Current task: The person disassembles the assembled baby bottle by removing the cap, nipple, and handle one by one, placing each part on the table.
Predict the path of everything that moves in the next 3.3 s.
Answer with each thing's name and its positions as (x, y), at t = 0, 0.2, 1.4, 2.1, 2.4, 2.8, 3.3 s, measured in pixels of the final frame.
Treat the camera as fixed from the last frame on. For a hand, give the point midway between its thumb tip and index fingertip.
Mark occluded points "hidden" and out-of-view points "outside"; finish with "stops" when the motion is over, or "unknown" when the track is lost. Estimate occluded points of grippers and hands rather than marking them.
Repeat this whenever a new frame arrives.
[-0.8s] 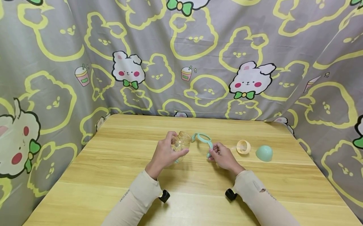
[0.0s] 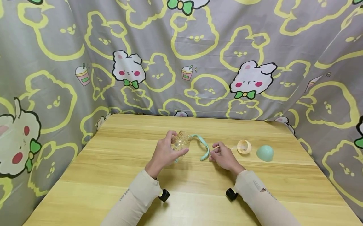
clear baby bottle body: (180, 143) (180, 143) (178, 144) (176, 146) (172, 144) (170, 143) hidden
clear straw with white tip: (216, 149) (216, 149) (222, 151) stops
left hand: (183, 144) (183, 144) (180, 145) (177, 144) (173, 142) (170, 141) unknown
right hand: (212, 150) (212, 150) (220, 146) (241, 148) (251, 149) (257, 149) unknown

